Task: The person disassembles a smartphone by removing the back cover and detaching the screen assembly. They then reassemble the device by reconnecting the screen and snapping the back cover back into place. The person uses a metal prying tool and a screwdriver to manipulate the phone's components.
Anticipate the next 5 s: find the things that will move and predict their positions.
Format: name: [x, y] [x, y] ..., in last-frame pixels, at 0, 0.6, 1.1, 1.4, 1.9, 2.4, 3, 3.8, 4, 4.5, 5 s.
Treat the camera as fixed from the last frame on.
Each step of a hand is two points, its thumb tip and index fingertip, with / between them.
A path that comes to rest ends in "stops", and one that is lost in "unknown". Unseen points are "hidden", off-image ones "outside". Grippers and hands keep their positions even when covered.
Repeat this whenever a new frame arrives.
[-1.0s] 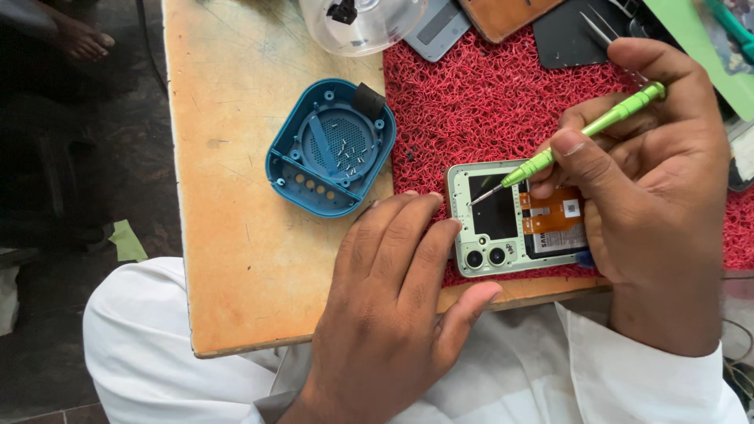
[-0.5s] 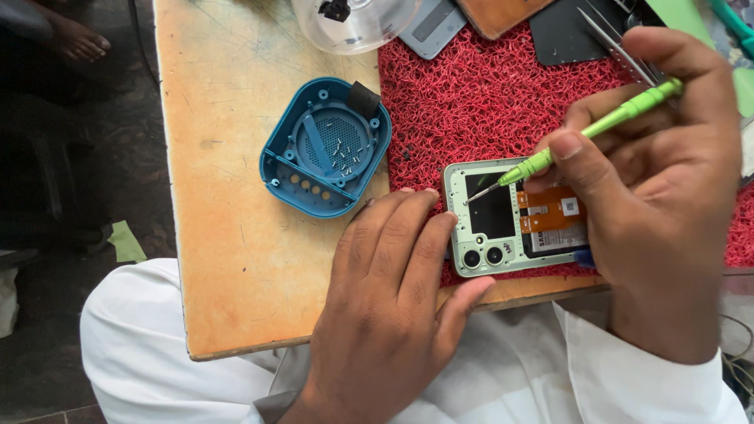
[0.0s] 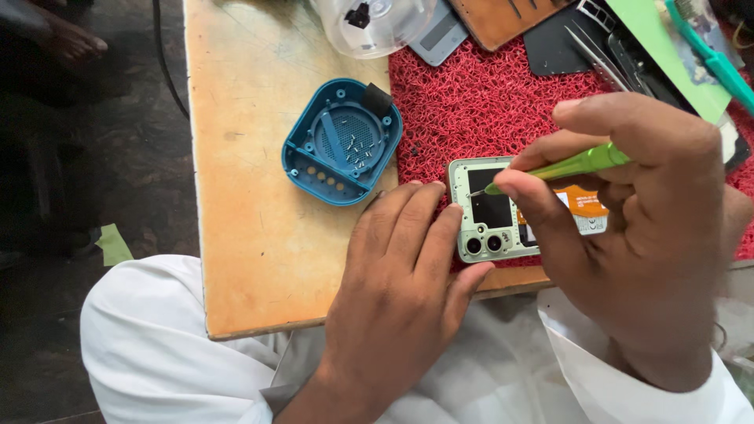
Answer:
green precision screwdriver: [556, 168] [563, 184] [537, 192] [553, 173] [535, 174] [510, 191] [516, 187] [521, 185] [536, 172] [565, 154] [430, 66]
left hand: [484, 273]/[451, 204] [483, 276]/[454, 211] [481, 276]/[454, 219] [479, 274]/[453, 221] [478, 269]/[449, 214] [479, 271]/[449, 213] [476, 269]/[447, 211] [479, 268]/[449, 216] [479, 268]/[449, 213] [477, 274]/[450, 216] [483, 280]/[451, 220]
right hand: [510, 175]/[595, 109] [512, 199]/[600, 144] [500, 206]/[565, 161] [513, 194]/[585, 150] [509, 201]/[567, 150] [503, 210]/[556, 174] [487, 193]/[542, 159] [507, 194]/[539, 160] [503, 182]/[568, 141] [516, 166]/[601, 118] [402, 98]/[455, 18]

